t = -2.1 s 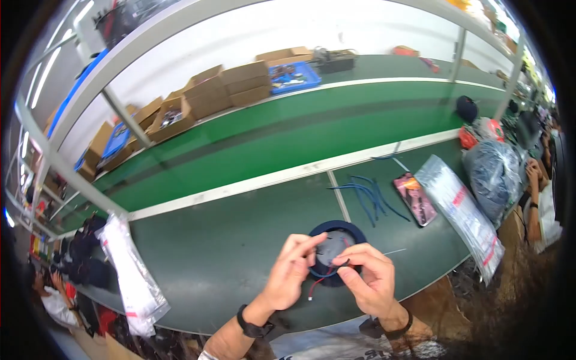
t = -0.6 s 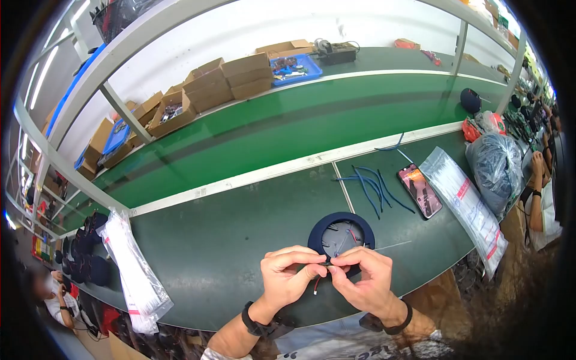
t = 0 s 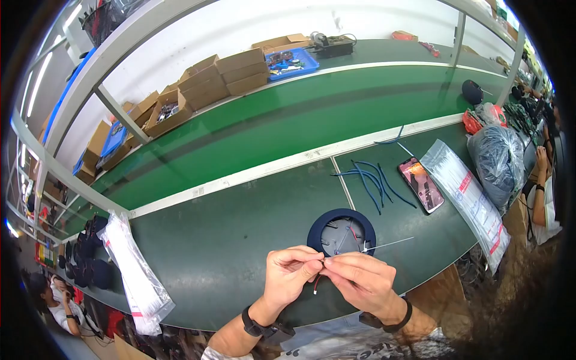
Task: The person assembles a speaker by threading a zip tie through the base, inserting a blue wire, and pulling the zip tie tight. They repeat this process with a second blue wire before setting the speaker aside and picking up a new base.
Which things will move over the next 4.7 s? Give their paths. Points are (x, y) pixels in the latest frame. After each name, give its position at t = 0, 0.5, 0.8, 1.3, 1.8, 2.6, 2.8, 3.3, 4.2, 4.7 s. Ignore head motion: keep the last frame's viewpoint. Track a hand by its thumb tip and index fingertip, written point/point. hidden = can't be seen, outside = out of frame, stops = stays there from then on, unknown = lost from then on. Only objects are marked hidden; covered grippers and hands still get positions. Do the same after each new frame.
short blue wire: (323, 260) (353, 252) (359, 257) hidden hidden hidden hidden hidden (361, 265) (364, 264)
left hand: (317, 264)/(320, 256) (326, 285)/(329, 224) (339, 278)/(337, 233) (325, 263)/(337, 265) (325, 262)/(339, 262) (327, 263)/(341, 265) (328, 260)/(340, 257) (326, 264)/(341, 266) (328, 264)/(340, 259) (328, 264)/(339, 261)
right hand: (327, 270)/(326, 263) (360, 253)/(358, 242) (365, 259)/(364, 248) (346, 281)/(346, 264) (349, 287)/(348, 267) (349, 274)/(353, 271) (363, 266)/(363, 255) (355, 278)/(356, 269) (353, 265)/(352, 263) (353, 265)/(352, 260)

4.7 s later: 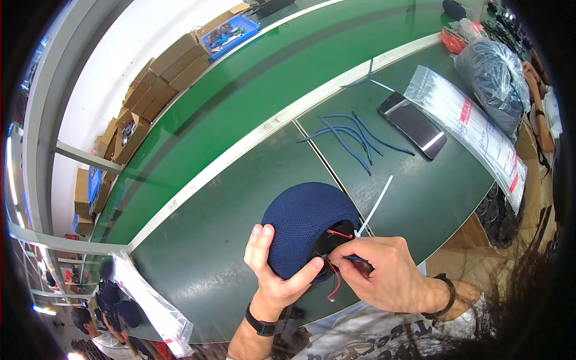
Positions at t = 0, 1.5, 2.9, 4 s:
right hand: (341, 262)/(338, 258) (344, 266)/(339, 255) (357, 276)/(345, 261) (344, 270)/(343, 259)

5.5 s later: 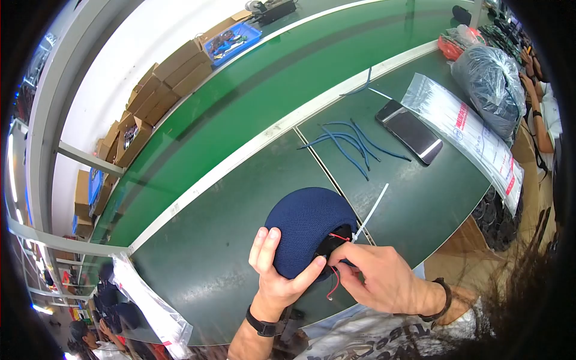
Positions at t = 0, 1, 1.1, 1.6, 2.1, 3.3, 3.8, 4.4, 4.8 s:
navy fabric-covered round speaker: (311, 233) (312, 230) (312, 229) (283, 209) (221, 129) (247, 100) stops
navy fabric-covered round speaker: hidden hidden hidden hidden hidden (124, 316) (122, 313) (269, 258) (336, 264)
short blue wire: hidden (341, 262) (337, 261) (298, 229) hidden hidden hidden hidden hidden
white zip tie: hidden hidden hidden hidden hidden hidden hidden (376, 203) (408, 226)
left hand: (314, 257)/(325, 258) (317, 258)/(321, 253) (316, 256)/(318, 251) (312, 246)/(253, 219) (234, 142)/(195, 126) (133, 310)/(118, 317) (134, 313)/(126, 319) (255, 296)/(238, 275) (313, 300)/(310, 262)
right hand: (342, 268)/(337, 260) (340, 271)/(326, 256) (337, 272)/(323, 255) (357, 259)/(355, 254) (368, 235)/(369, 232) (382, 38)/(385, 35) (393, 26)/(395, 20) (396, 211)/(389, 201) (417, 231)/(416, 223)

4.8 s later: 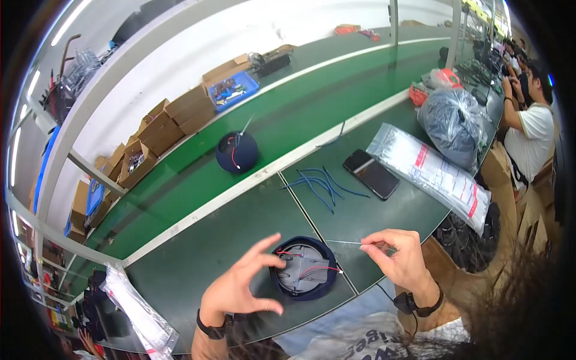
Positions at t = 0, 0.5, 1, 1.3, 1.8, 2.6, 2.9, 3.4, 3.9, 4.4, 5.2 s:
navy fabric-covered round speaker: (303, 268) (307, 269) (307, 268) (308, 268) (310, 270) (307, 269) (304, 269) (303, 271) (297, 270) (294, 272) (284, 270)
white zip tie: (358, 243) (370, 266) (366, 264) (366, 264) (376, 269) (370, 258) (364, 254) (377, 250) (350, 253) (332, 252) (310, 251)
left hand: (287, 296)/(284, 265) (323, 252)/(322, 247) (320, 249)/(320, 244) (321, 248)/(321, 244) (322, 251)/(323, 244) (317, 250)/(320, 243) (311, 247)/(312, 240) (311, 250)/(312, 243) (303, 248)/(305, 242) (300, 250)/(303, 243) (285, 247)/(286, 242)
right hand: (366, 246)/(365, 240) (363, 268)/(363, 264) (359, 265)/(360, 261) (358, 263)/(358, 260) (355, 266)/(357, 263) (344, 260)/(346, 254) (344, 256)/(345, 251) (331, 253)/(331, 247) (333, 254)/(333, 250) (327, 254)/(328, 251) (321, 256)/(323, 255)

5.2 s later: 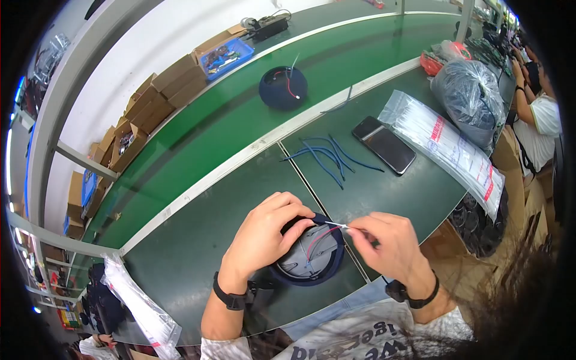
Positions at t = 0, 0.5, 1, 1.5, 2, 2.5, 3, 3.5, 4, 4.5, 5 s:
navy fabric-covered round speaker: (308, 250) (304, 253) (298, 256) (294, 261) (288, 261) (284, 263) (279, 263) (276, 271) (274, 269) (270, 270) (268, 275)
white zip tie: (338, 225) (325, 228) (320, 228) (307, 229) (303, 234) (315, 225) (316, 247) (309, 244) (306, 245) (303, 249) (310, 252)
left hand: (308, 222)/(309, 216) (310, 228)/(312, 220) (304, 229)/(305, 223) (301, 233)/(301, 226) (292, 233)/(293, 226) (289, 237)/(278, 229) (304, 280)/(293, 275) (298, 238)/(301, 229) (294, 240)/(301, 233) (293, 247)/(297, 242) (288, 273)/(294, 259)
right hand: (351, 231)/(353, 229) (334, 231)/(332, 226) (330, 233)/(330, 228) (318, 235)/(316, 230) (314, 234)/(314, 229) (339, 227)/(339, 218) (332, 235)/(326, 235) (312, 240)/(323, 234) (307, 243)/(320, 237) (312, 238)/(303, 235) (345, 207)/(337, 202)

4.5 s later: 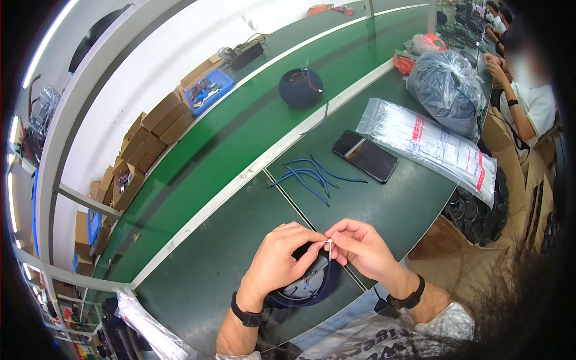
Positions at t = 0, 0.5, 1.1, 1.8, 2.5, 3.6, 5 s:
navy fabric-covered round speaker: (301, 273) (300, 279) (284, 272) (277, 275) stops
white zip tie: (329, 247) (337, 248) (316, 290) (303, 296) (301, 303) (319, 297) (307, 303)
left hand: (319, 246)/(323, 240) (318, 273)/(323, 258) (284, 316)/(258, 248) (297, 309)/(254, 249) (296, 309)/(259, 251) (304, 302)/(304, 299) (286, 300)/(254, 254)
right hand: (336, 234)/(326, 235) (361, 200)/(352, 197) (326, 304)/(310, 241) (281, 265)/(276, 256) (304, 301)/(284, 244) (326, 299)/(324, 296) (301, 268)/(279, 241)

